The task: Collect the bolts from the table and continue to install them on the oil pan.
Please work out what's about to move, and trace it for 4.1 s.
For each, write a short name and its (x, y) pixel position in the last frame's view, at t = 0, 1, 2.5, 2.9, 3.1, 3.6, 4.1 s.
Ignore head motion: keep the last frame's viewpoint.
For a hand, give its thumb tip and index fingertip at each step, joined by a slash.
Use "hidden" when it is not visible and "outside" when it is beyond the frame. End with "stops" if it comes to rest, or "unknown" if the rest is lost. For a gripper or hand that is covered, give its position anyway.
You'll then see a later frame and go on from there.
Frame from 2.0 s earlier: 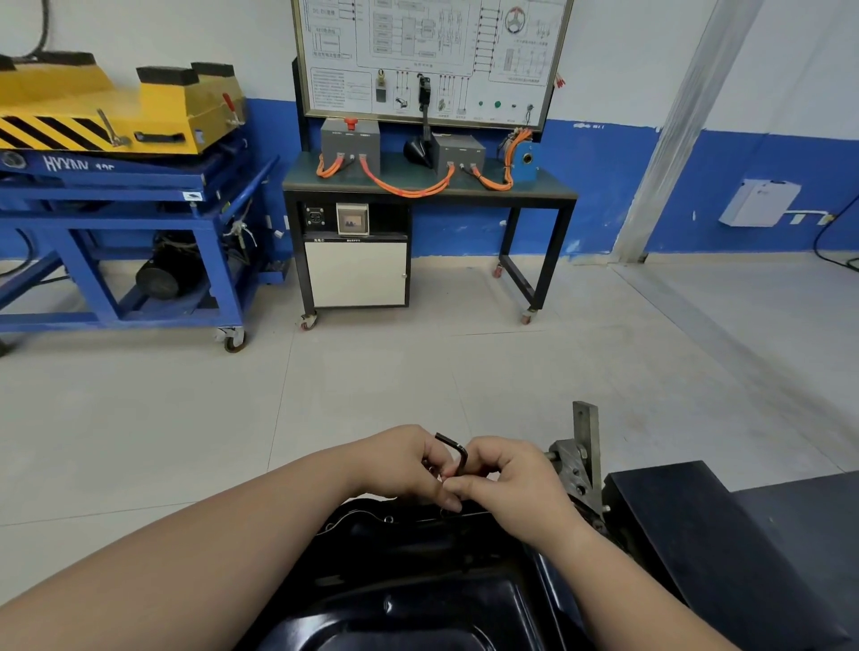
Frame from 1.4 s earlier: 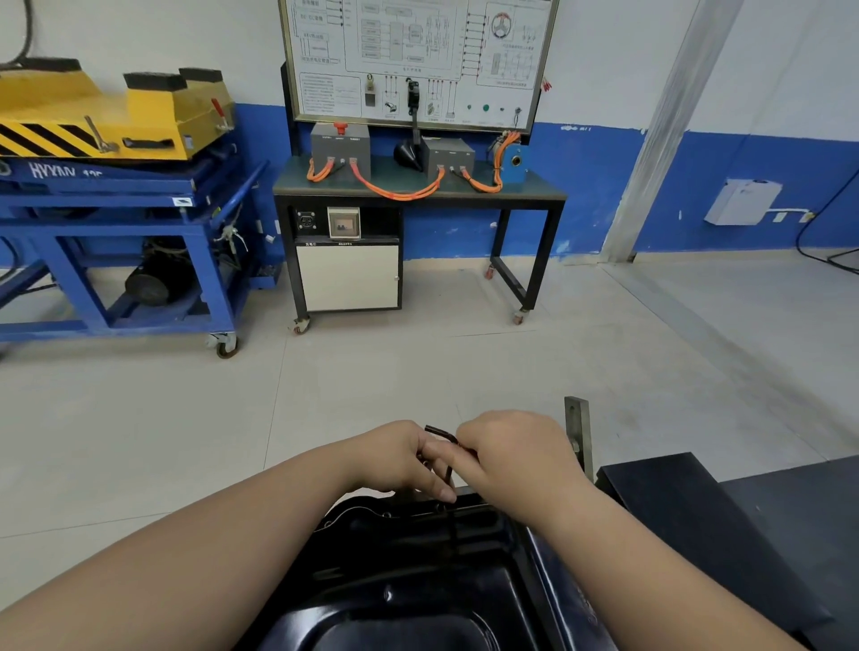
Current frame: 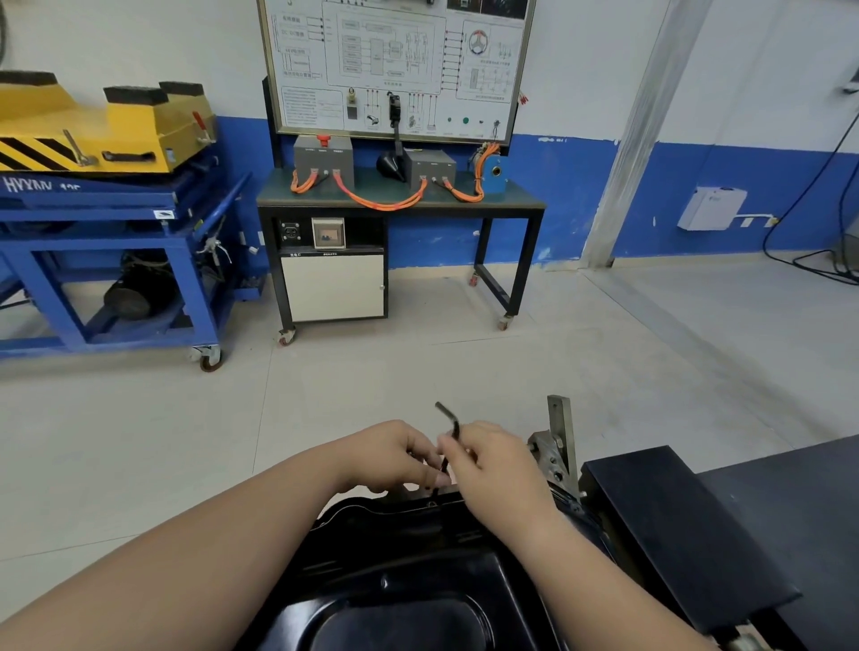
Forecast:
black L-shaped hex key: (452, 436) (492, 431) (535, 466) (546, 471) (545, 472) (525, 457) (521, 458)
small silver socket bolt: hidden (457, 441) (492, 497) (491, 499) (490, 497) (491, 481) (489, 485)
left hand: (446, 483)/(443, 482) (457, 439)/(467, 465) (486, 499)/(492, 492) (488, 500)/(494, 493) (488, 500)/(492, 492) (487, 487)/(488, 480) (485, 490)/(493, 483)
right hand: (442, 431)/(443, 457) (457, 436)/(454, 444) (547, 443)/(534, 462) (560, 449)/(543, 469) (559, 452)/(542, 469) (535, 432)/(525, 451) (524, 435)/(517, 455)

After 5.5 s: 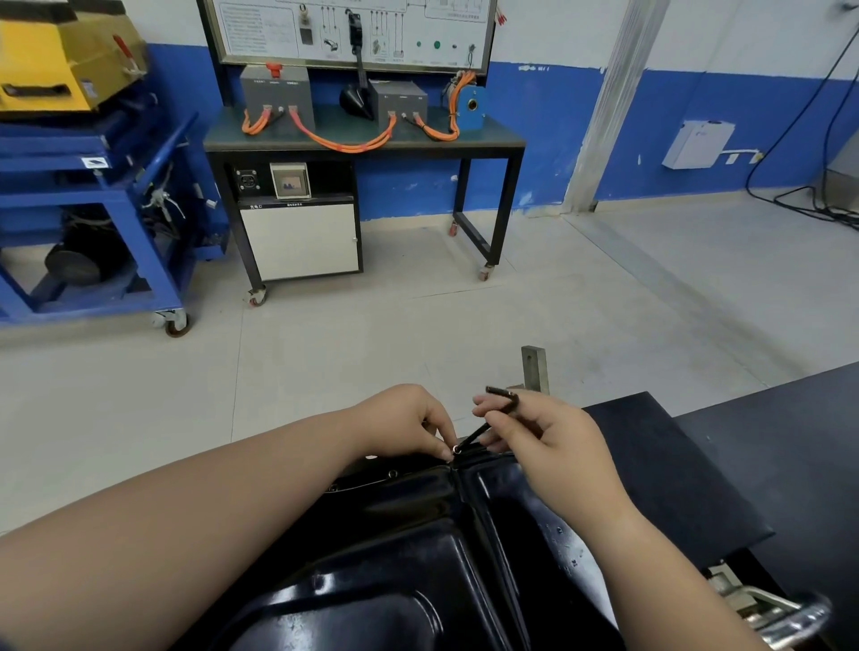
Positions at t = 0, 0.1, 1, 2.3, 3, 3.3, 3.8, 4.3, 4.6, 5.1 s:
black L-shaped hex key: (489, 423) (495, 420) (471, 417) (482, 413) (475, 417) (481, 418) (484, 426) (478, 415) (484, 425) (481, 414)
left hand: (455, 453)/(459, 445) (454, 459)/(460, 447) (463, 461)/(456, 456) (466, 463)/(462, 448) (464, 453)/(452, 451) (466, 459)/(462, 449) (466, 454)/(458, 450) stops
right hand: (488, 412)/(471, 415) (485, 416)/(476, 421) (455, 431)/(458, 436) (447, 438)/(472, 450) (452, 438)/(443, 426) (454, 438)/(457, 436) (464, 431)/(444, 419) (457, 430)/(444, 419) (457, 434)/(460, 433) (466, 428)/(453, 425)

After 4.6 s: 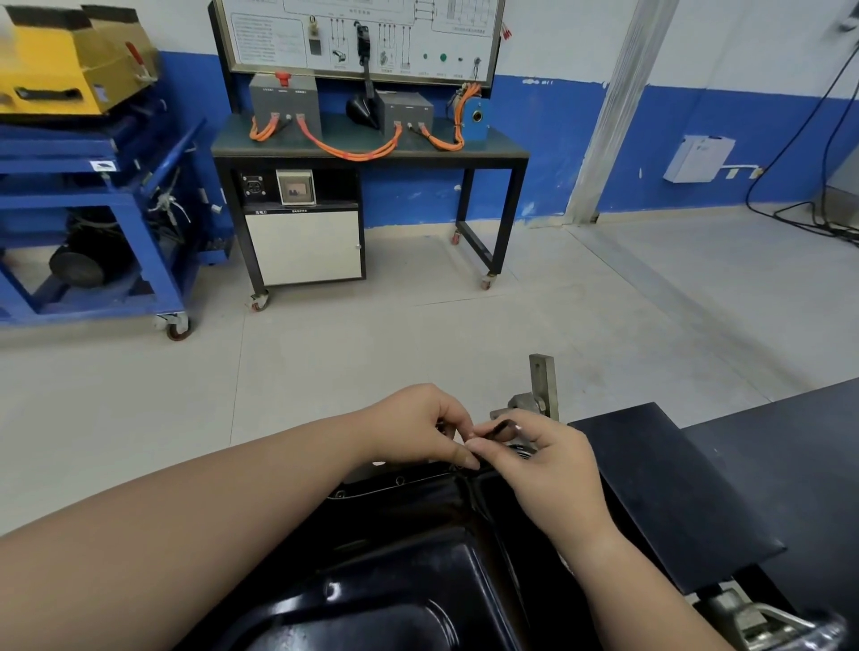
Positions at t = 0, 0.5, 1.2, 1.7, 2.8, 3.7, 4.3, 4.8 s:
black L-shaped hex key: (495, 431) (493, 420) (491, 428) (487, 424) (482, 415) (491, 448) (497, 434) (493, 432)
right hand: (467, 440)/(471, 439) (476, 434)/(464, 431) (468, 436)/(456, 433) (474, 439)/(457, 427) (477, 430)/(457, 411) (465, 450)/(481, 454) (468, 445)/(484, 455) (471, 447)/(473, 449)

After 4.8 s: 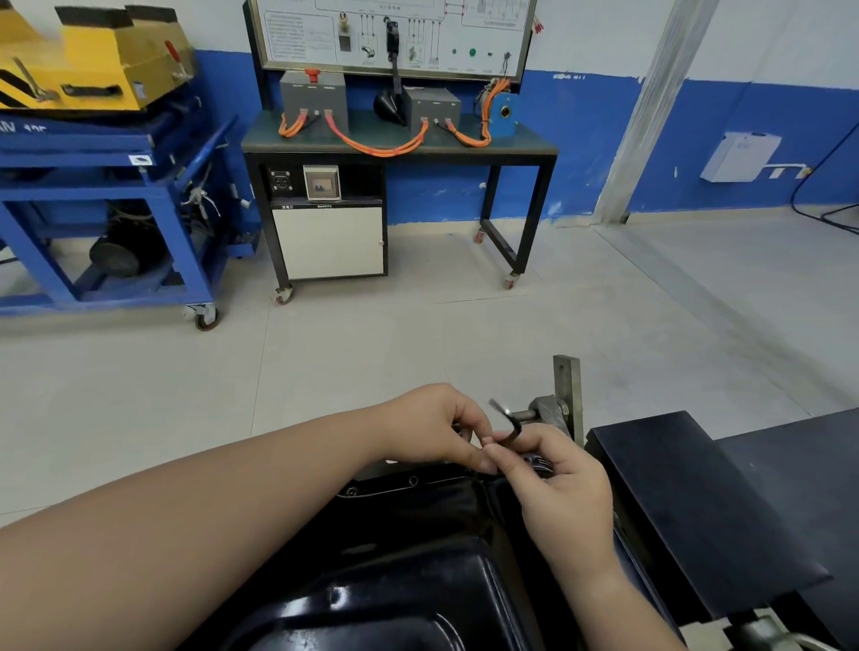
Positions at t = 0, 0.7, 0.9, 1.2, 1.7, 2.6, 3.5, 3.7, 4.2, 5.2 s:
black L-shaped hex key: (511, 434) (523, 438) (519, 424) (523, 419) (509, 424) (528, 431) (571, 408) (603, 394) (614, 407) (641, 459)
small silver socket bolt: hidden hidden hidden hidden (486, 454) (475, 470) stops
small silver socket bolt: hidden hidden hidden hidden hidden hidden hidden hidden (570, 406) (525, 457)
left hand: (497, 467)/(492, 458) (497, 468)/(488, 461) (500, 462)/(483, 456) (498, 462)/(490, 451) (496, 459)/(488, 451) (498, 463)/(488, 463) (557, 350)/(561, 398) (587, 352)/(589, 397) (574, 394)/(573, 404) (530, 442)/(539, 434)
right hand: (488, 448)/(491, 450) (481, 450)/(494, 457) (494, 444)/(486, 425) (507, 431)/(494, 414) (510, 413)/(545, 414) (493, 434)/(505, 441) (525, 411)/(521, 411) (560, 397)/(563, 416) (580, 397)/(574, 410) (695, 414)/(653, 417)

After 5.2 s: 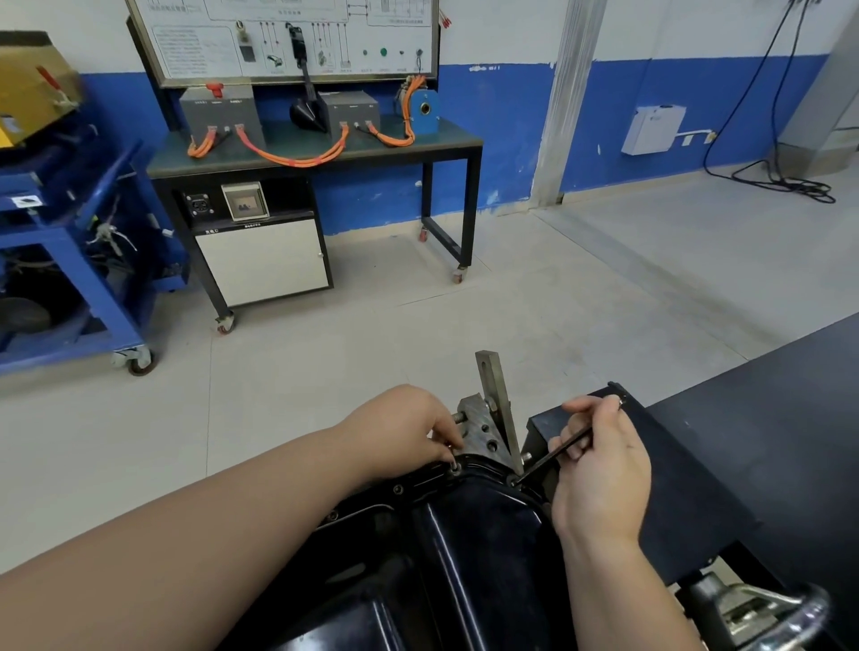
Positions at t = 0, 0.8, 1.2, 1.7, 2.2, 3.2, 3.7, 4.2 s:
black L-shaped hex key: (561, 450) (510, 431) (498, 421) (487, 420) (480, 420) (488, 416) (493, 422) (483, 429)
left hand: (457, 450)/(468, 439) (467, 465)/(474, 451) (469, 468)/(463, 459) (475, 471)/(469, 461) (464, 460)/(471, 451) (467, 463)/(471, 466) (465, 466)/(460, 467) (467, 466)/(459, 471)
right hand: (607, 395)/(565, 406) (521, 408)/(494, 427) (480, 424)/(458, 421) (462, 429)/(462, 433) (477, 431)/(452, 419) (476, 436)/(456, 424) (458, 442)/(469, 443) (458, 446)/(479, 456)

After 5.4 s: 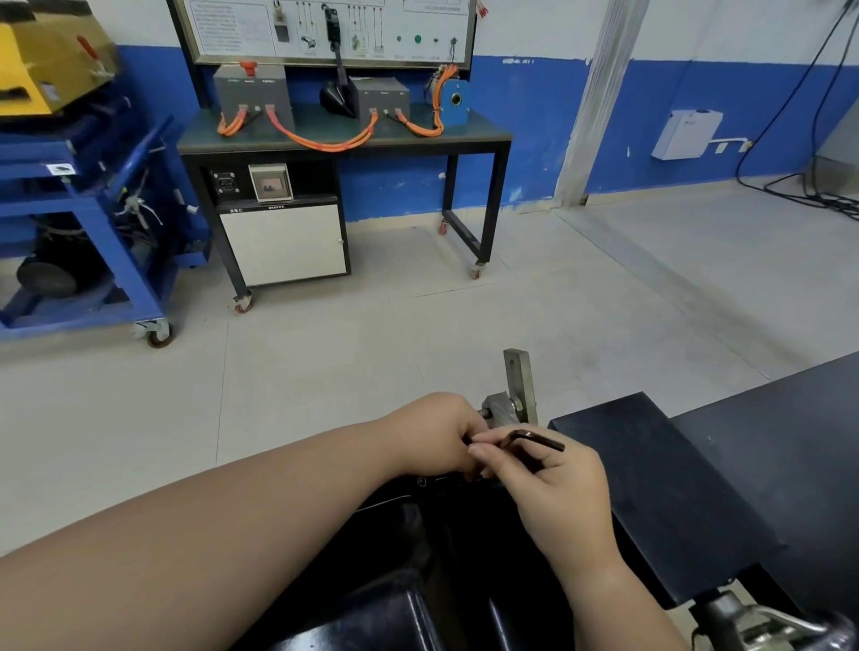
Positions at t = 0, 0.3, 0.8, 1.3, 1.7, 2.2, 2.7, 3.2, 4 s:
black L-shaped hex key: (514, 438) (519, 427) (526, 434) (532, 425) (528, 433) (534, 431) (532, 437) (527, 429) (528, 422)
left hand: (473, 457)/(480, 468) (493, 459)/(484, 472) (500, 461)/(503, 470) (500, 462)/(496, 470) (497, 463)/(482, 469) (502, 462)/(488, 463) (509, 460)/(494, 456) (503, 458)/(492, 456) (499, 459)/(492, 453)
right hand: (472, 447)/(470, 450) (503, 437)/(478, 421) (505, 439)/(486, 416) (499, 436)/(485, 413) (485, 435)/(508, 449) (490, 433)/(514, 448) (494, 431)/(514, 454) (492, 434)/(496, 444) (498, 435)/(491, 424)

